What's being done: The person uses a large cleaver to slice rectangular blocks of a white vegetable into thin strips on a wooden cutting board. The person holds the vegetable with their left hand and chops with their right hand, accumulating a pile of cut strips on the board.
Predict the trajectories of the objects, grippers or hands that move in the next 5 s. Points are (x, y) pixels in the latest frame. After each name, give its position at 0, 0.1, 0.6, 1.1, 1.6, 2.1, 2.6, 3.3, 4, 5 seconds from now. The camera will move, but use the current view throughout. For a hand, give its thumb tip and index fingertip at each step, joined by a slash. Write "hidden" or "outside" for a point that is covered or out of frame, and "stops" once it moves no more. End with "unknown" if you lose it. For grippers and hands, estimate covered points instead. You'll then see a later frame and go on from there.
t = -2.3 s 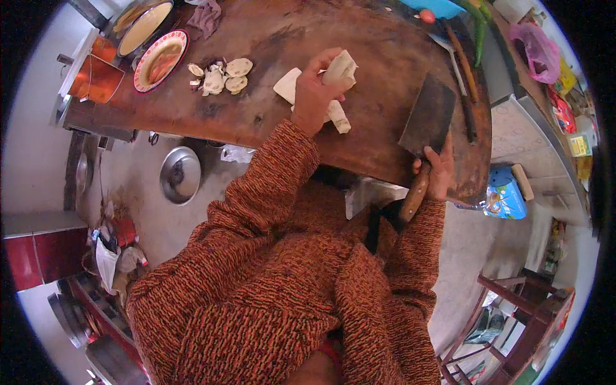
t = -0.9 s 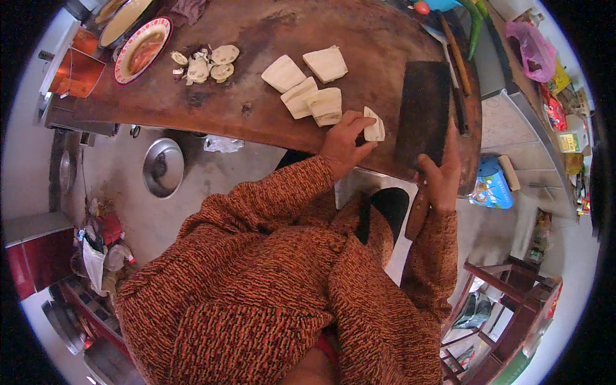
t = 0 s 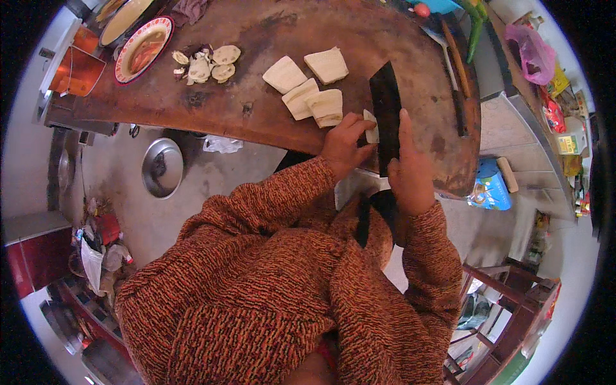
large cleaver with wooden handle: (386, 114) (392, 112) (442, 120) (422, 110) (414, 115) (396, 118) (382, 106) (406, 117) (421, 117) (426, 118)
small white vegetable slab: (371, 126) (373, 126) (360, 124) (360, 122) (369, 128) (366, 128) (363, 126) (344, 114) (307, 93) (293, 73)
short white vegetable sliver: hidden hidden (432, 110) (406, 106) hidden hidden hidden hidden hidden (404, 114)
left hand: (372, 148)/(373, 124) (374, 149)/(374, 126) (361, 147)/(358, 120) (359, 146)/(356, 118) (370, 149)/(368, 130) (368, 150)/(366, 130) (365, 147)/(362, 129) (332, 127)/(332, 117) (316, 100)/(312, 82) (398, 106)/(406, 102)
right hand: (401, 167)/(408, 114) (400, 162)/(414, 115) (444, 145)/(449, 127) (423, 143)/(435, 119) (411, 158)/(437, 122) (402, 161)/(421, 119) (390, 148)/(407, 105) (409, 149)/(423, 122) (427, 150)/(430, 126) (435, 153)/(430, 128)

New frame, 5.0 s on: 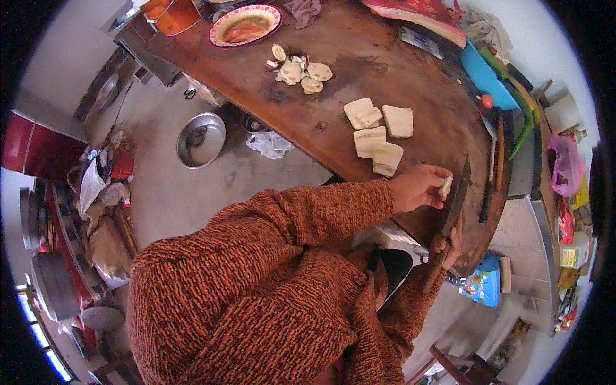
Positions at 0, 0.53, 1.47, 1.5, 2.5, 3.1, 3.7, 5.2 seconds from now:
large cleaver with wooden handle: (459, 197) (456, 201) (460, 197) (460, 197) (460, 198) (459, 198) (450, 192) (430, 183)
white vegetable slab: (387, 159) (387, 159) (387, 159) (387, 159) (388, 162) (400, 186) stops
short white vegetable sliver: (446, 187) (399, 144) (306, 80) stops
left hand: (444, 178)/(451, 178) (318, 82)/(306, 66) (417, 195)/(423, 192) (418, 195)/(423, 192) (373, 160)/(401, 149) (384, 199)/(400, 174) (392, 198)/(403, 176) (396, 204)/(408, 186)
right hand: (456, 229)/(459, 208) (457, 228)/(461, 209) (457, 230)/(461, 209) (457, 230)/(461, 209) (456, 230)/(461, 209) (458, 229)/(463, 210) (442, 226)/(465, 205) (427, 229)/(449, 185)

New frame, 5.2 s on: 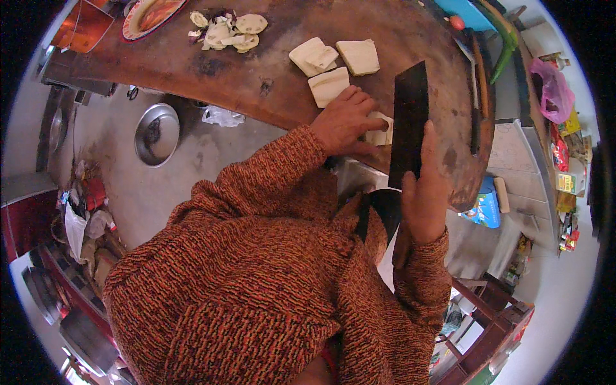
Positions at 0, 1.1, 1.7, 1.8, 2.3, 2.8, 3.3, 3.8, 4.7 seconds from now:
large cleaver with wooden handle: (409, 123) (451, 120) (453, 147) (452, 148) (439, 141) (425, 139) (412, 138) (406, 141) (405, 136)
white vegetable slab: (379, 130) (368, 116) (366, 115) (366, 115) (364, 115) (389, 130) (393, 130) (394, 132) (389, 137)
small white vegetable chunk: hidden (393, 124) (397, 129) (394, 118) (268, 52) stops
left hand: (373, 150)/(382, 127) (375, 139)/(378, 107) (392, 142)/(396, 114) (391, 132)/(392, 104) (339, 111)/(335, 76) (379, 145)/(388, 123) (382, 147)/(392, 129) (382, 147)/(391, 130) (379, 143)/(389, 128)
right hand: (415, 176)/(433, 124) (441, 162)/(479, 131) (443, 186)/(479, 160) (443, 188)/(479, 162) (426, 184)/(464, 158) (423, 188)/(453, 150) (418, 202)/(431, 155) (412, 211)/(423, 163) (411, 205)/(421, 154)

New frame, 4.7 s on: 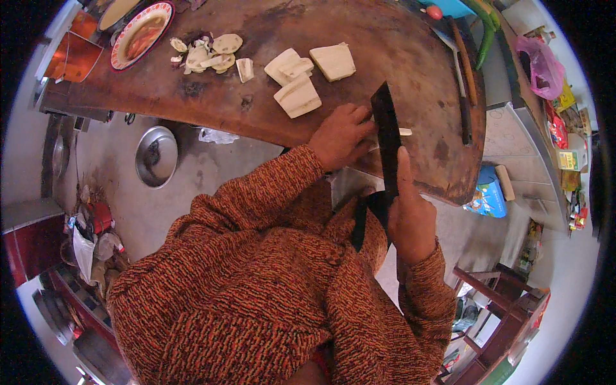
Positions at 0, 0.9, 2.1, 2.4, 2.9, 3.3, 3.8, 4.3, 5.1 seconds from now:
large cleaver with wooden handle: (387, 135) (382, 132) (384, 127) (395, 135) (395, 151) (399, 138) (369, 157) (410, 144) (402, 127)
white vegetable slab: (297, 97) (297, 97) (297, 97) (297, 97) (297, 97) (299, 97) (300, 96) (348, 124) (345, 122)
bunch of white vegetable strips: hidden hidden hidden (385, 121) (398, 125) stops
left hand: (364, 145)/(372, 128) (364, 146)/(370, 130) (360, 137)/(364, 130) (353, 126)/(354, 114) (392, 172)/(391, 163) (343, 80)/(343, 75) (306, 122)/(287, 85) (341, 141)/(344, 109) (328, 125)/(331, 114)
right hand: (402, 203)/(405, 151) (393, 199)/(400, 151) (401, 182)/(411, 132) (413, 182)/(411, 146) (415, 191)/(411, 171) (432, 195)/(430, 175) (388, 204)/(392, 177) (417, 185)/(428, 163) (404, 188)/(423, 153)

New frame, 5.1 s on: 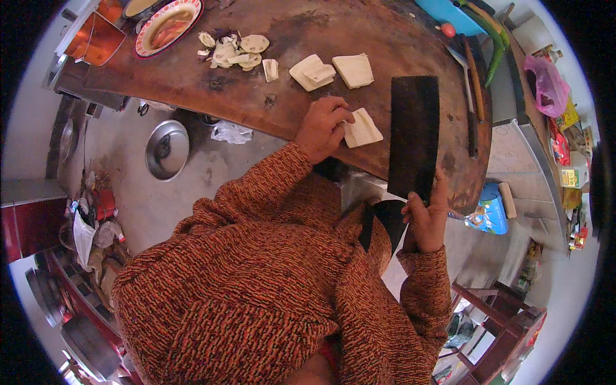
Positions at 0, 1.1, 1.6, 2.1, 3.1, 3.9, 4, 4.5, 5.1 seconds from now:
large cleaver with wooden handle: (414, 137) (388, 135) (379, 122) (378, 131) (369, 113) (386, 132) (382, 134) (399, 136) (408, 145)
long white vegetable strip: hidden hidden hidden hidden hidden hidden (359, 100) (305, 88) (248, 58)
left hand: (345, 130)/(348, 120) (356, 149)/(360, 130) (354, 150)/(356, 130) (355, 148)/(360, 130) (350, 144)/(353, 124) (355, 87)/(380, 91) (352, 94)/(370, 94) (295, 81)/(308, 73) (293, 81)/(288, 67)
right hand: (413, 194)/(432, 162) (411, 195)/(414, 146) (400, 179)/(400, 130) (405, 198)/(400, 149) (392, 173)/(399, 128) (391, 177)/(412, 140) (387, 178)/(410, 140) (400, 185)/(424, 151) (411, 193)/(435, 157)

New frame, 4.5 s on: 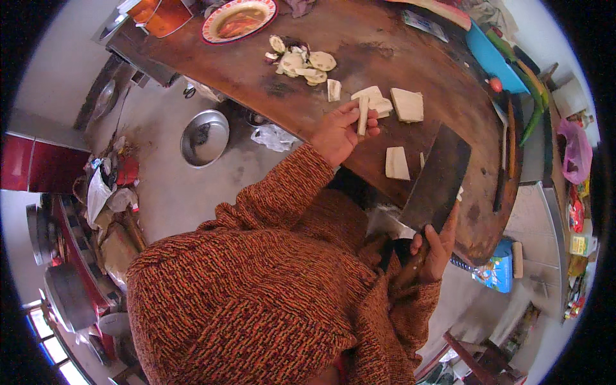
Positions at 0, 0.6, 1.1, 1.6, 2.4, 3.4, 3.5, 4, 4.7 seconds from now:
large cleaver with wooden handle: (437, 180) (444, 190) (426, 182) (418, 177) (411, 169) (405, 168) (405, 168) (414, 171) (401, 170)
long white vegetable strip: (363, 116) (315, 73) stops
left hand: (355, 107)/(368, 102) (354, 107)/(352, 92) (389, 179)/(398, 166) (390, 180)/(400, 167) (388, 181)/(400, 164) (387, 181)/(395, 165) (386, 181)/(394, 165) (386, 180)/(391, 159) (384, 180)/(389, 164)
right hand: (429, 225)/(456, 198) (437, 235)/(464, 206) (430, 240)/(447, 197) (430, 245)/(438, 200) (421, 232)/(429, 187) (413, 235)/(422, 190) (419, 233)/(424, 187) (427, 241)/(437, 192) (412, 231)/(423, 185)

